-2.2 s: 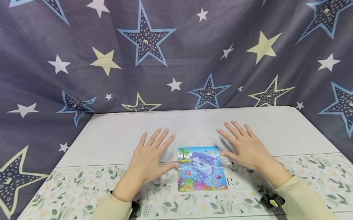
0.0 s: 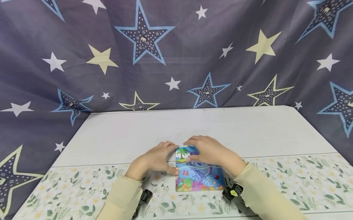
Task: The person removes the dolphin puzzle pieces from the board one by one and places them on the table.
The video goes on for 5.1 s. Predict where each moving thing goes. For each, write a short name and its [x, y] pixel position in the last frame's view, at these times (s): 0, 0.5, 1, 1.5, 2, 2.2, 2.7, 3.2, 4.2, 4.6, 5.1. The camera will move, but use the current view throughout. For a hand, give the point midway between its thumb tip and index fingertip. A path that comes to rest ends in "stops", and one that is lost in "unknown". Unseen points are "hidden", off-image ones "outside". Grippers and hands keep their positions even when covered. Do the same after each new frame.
palm tree puzzle piece: [184, 154] [184, 154] [183, 154] [184, 153] [184, 154] [184, 153] [185, 153] [187, 151] [209, 129] [217, 128] [220, 131]
right hand: [182, 152] [179, 156] [180, 157] [179, 156] [180, 154] [179, 155] [182, 152] [184, 146] [207, 124] [215, 123] [218, 125]

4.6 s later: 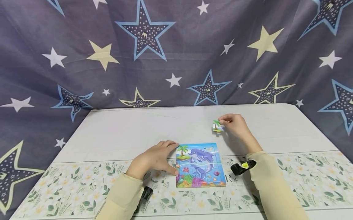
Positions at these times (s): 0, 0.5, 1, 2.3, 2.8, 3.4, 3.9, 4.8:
right hand: [216, 120] [218, 123] [218, 125] [204, 127] [195, 137] [188, 151] [187, 154] [186, 154]

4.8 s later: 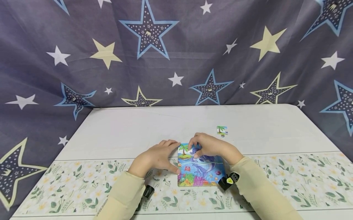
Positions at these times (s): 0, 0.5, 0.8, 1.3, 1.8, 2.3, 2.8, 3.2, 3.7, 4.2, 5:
dolphin head puzzle piece: [196, 149] [196, 149] [197, 149] [197, 148] [197, 148] [198, 148] [199, 147] [204, 141] [215, 134] [226, 128] [236, 128]
right hand: [188, 153] [188, 152] [189, 151] [190, 149] [191, 149] [192, 149] [193, 145] [198, 139] [208, 131] [220, 125] [230, 124]

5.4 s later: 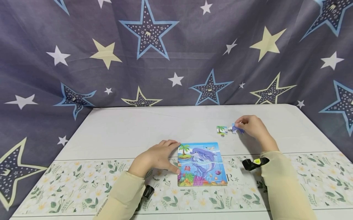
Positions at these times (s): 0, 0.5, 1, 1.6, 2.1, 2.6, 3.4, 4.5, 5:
right hand: [231, 124] [232, 125] [233, 124] [227, 120] [214, 125] [204, 137] [202, 149] stops

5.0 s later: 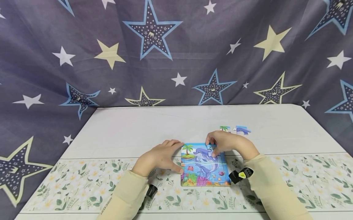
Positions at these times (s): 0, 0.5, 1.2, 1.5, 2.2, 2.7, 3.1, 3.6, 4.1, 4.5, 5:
sky and dolphin back puzzle piece: [212, 149] [211, 147] [212, 146] [211, 146] [212, 147] [212, 147] [211, 148] [215, 147] [222, 142] [232, 134] [248, 128]
right hand: [205, 150] [205, 148] [205, 147] [204, 149] [204, 151] [205, 151] [204, 150] [208, 147] [216, 139] [228, 131] [243, 124]

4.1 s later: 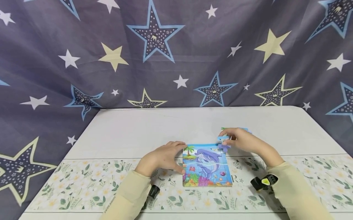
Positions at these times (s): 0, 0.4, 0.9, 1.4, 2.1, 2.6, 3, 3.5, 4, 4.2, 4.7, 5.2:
sky and dolphin back puzzle piece: [223, 142] [233, 135] [249, 129] [257, 128] [259, 130] stops
right hand: [217, 140] [229, 132] [244, 125] [254, 122] [256, 127] [256, 126] [246, 123] [218, 132] [197, 146] [194, 152] [190, 158] [189, 161]

